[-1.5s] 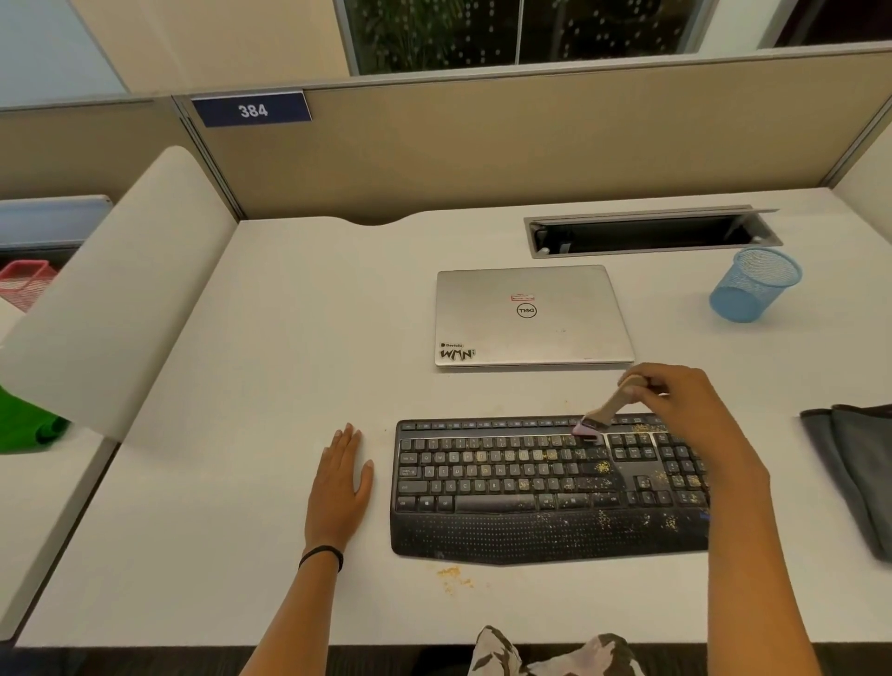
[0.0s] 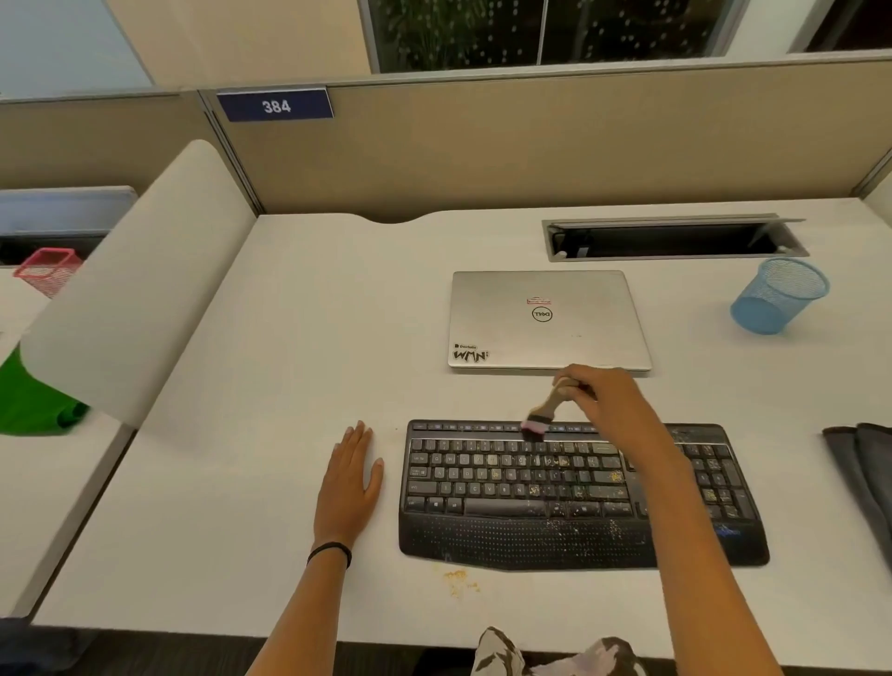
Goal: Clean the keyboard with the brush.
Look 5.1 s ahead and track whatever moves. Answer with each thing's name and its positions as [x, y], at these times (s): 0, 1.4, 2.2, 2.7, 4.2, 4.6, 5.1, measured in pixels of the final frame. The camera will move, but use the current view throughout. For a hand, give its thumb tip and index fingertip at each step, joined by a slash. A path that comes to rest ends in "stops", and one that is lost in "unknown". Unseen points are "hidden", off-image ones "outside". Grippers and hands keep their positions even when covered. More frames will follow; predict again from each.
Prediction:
wooden-handled brush with pink bristles: [546, 410] [495, 397] [495, 393] [486, 401] [574, 399] [588, 399] [610, 409]
right hand: [562, 389]/[551, 391] [513, 384]/[501, 382] [517, 382]/[500, 388] [511, 379]/[493, 378] [611, 372]/[591, 373] [623, 374]/[602, 377] [649, 378]/[628, 380]

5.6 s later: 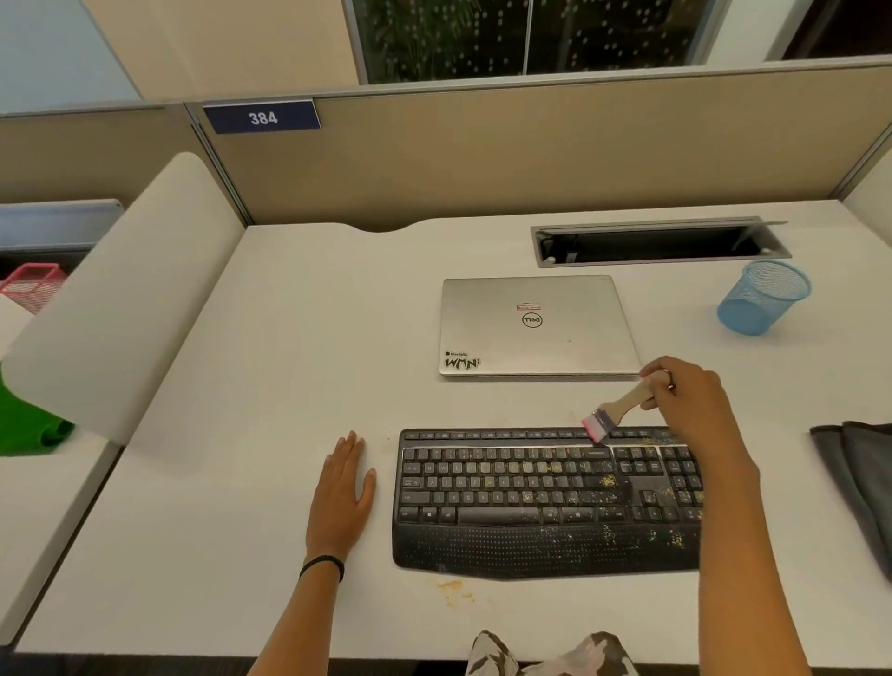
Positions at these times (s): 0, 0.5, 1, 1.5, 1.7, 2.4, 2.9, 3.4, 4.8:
wooden-handled brush with pink bristles: [622, 407] [621, 401] [571, 419] [497, 425] [491, 419] [491, 417] [497, 410] [503, 403] [496, 437]
right hand: [656, 374]/[640, 376] [649, 375]/[639, 380] [592, 387]/[584, 386] [511, 391]/[501, 394] [506, 385]/[497, 390] [503, 379]/[496, 386] [514, 374]/[505, 381] [525, 373]/[511, 380] [517, 396]/[503, 402]

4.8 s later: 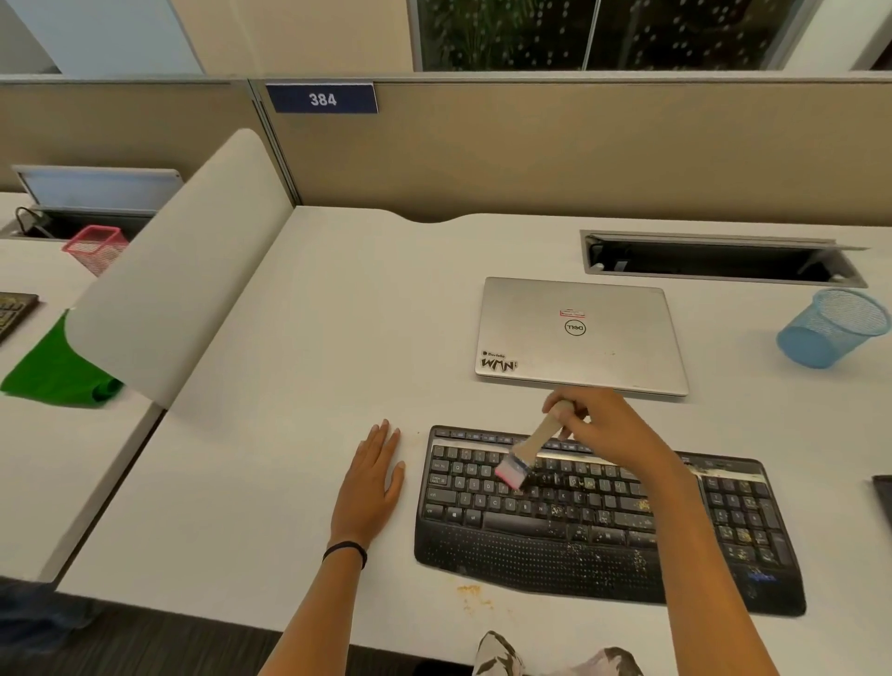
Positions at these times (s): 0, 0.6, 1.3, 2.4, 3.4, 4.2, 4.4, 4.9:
wooden-handled brush with pink bristles: [532, 446] [529, 439] [545, 444] [530, 436] [529, 440] [528, 433] [529, 433] [508, 432]
right hand: [558, 406]/[542, 411] [557, 402]/[549, 415] [547, 411]/[546, 420] [543, 392]/[540, 413] [543, 404]/[537, 414] [529, 424]/[530, 413] [534, 428]/[533, 413] [514, 428]/[513, 414]

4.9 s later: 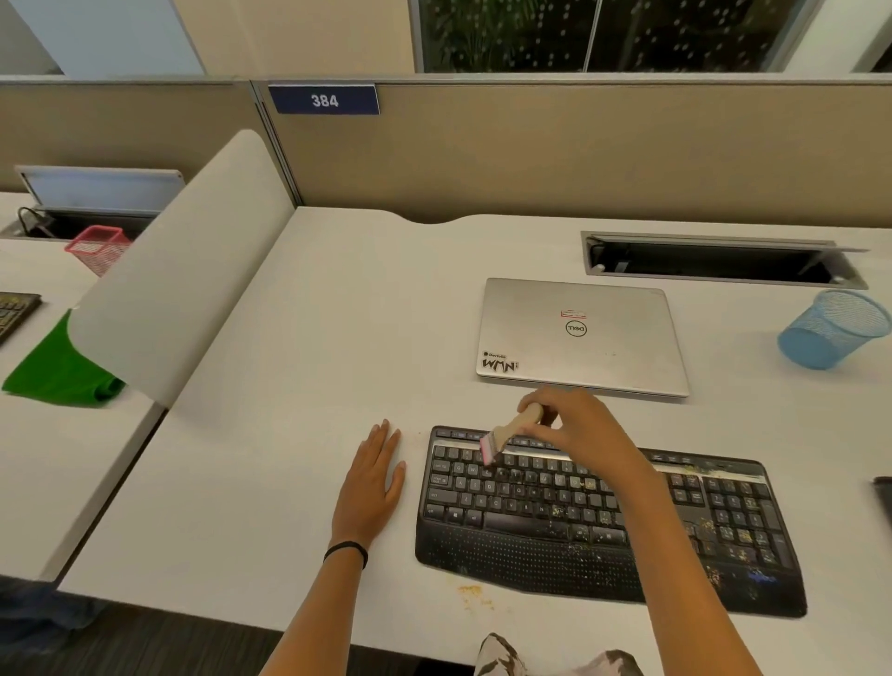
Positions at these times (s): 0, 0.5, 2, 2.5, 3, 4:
wooden-handled brush with pink bristles: [509, 432] [501, 435] [541, 426] [542, 446] [529, 457] [599, 466]
right hand: [515, 429]/[514, 414] [502, 423]/[504, 410] [553, 422]/[550, 410] [558, 426]/[552, 427] [548, 442]/[542, 441] [621, 444]/[614, 450]

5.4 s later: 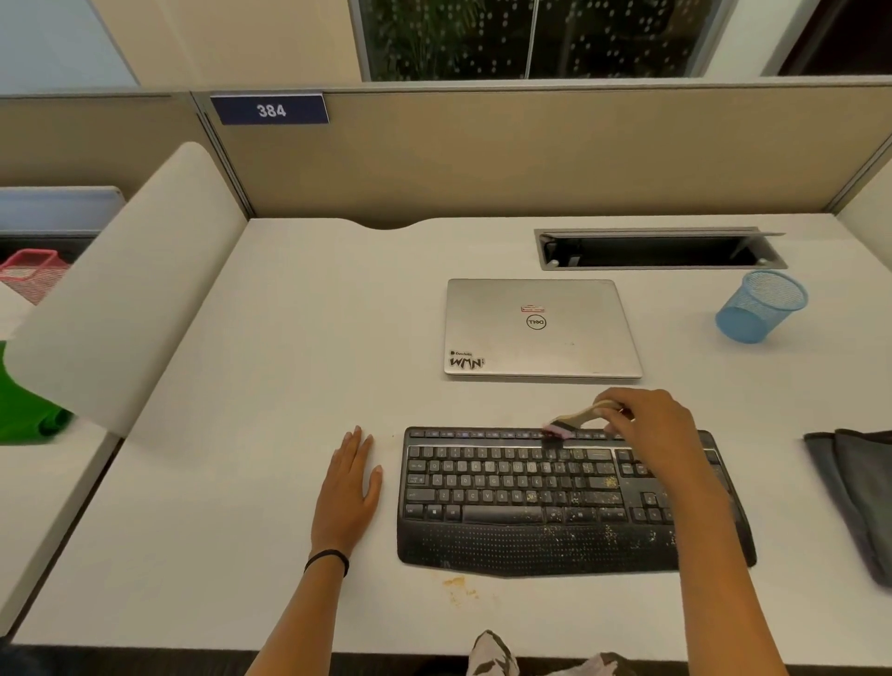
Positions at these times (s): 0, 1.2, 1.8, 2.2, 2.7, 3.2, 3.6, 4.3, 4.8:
wooden-handled brush with pink bristles: [580, 418] [604, 430] [579, 424] [597, 418] [586, 440] [584, 419] [562, 438] [569, 444] [583, 429]
right hand: [595, 409]/[589, 411] [622, 410]/[615, 415] [605, 406]/[598, 412] [624, 406]/[614, 410] [605, 412]/[593, 416] [609, 405]/[594, 406] [585, 423]/[574, 421] [591, 434]/[580, 432] [604, 422]/[594, 421]

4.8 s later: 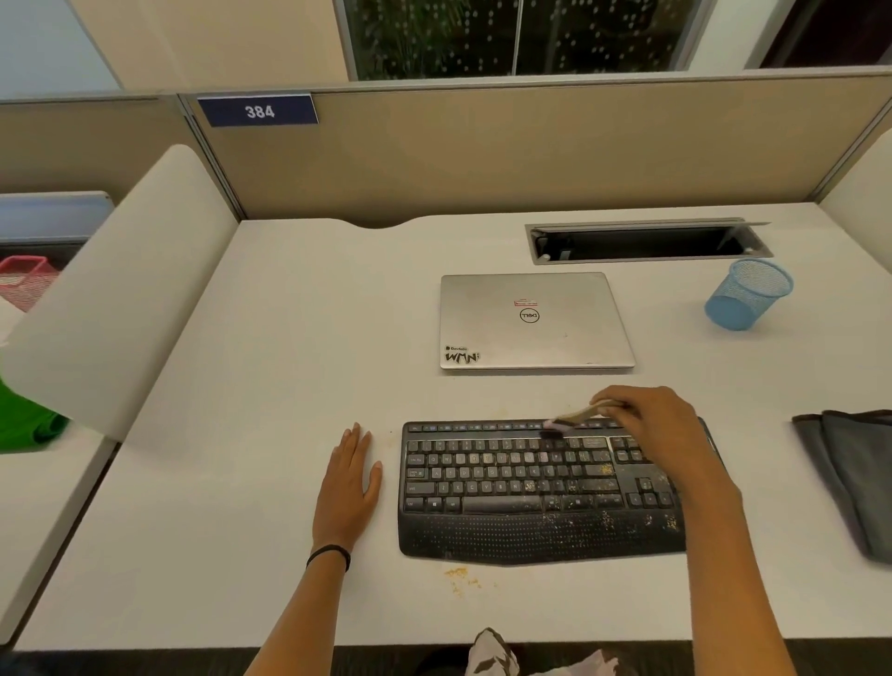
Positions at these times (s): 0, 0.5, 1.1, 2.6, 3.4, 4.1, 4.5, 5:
wooden-handled brush with pink bristles: [578, 417] [567, 429] [537, 445] [524, 417] [511, 434] [591, 431] [598, 416] [596, 404]
right hand: [599, 409]/[589, 409] [591, 419]/[581, 416] [557, 422]/[542, 427] [545, 402]/[531, 396] [535, 412]/[519, 416] [616, 414]/[607, 414] [622, 400]/[607, 395] [626, 393]/[613, 373]

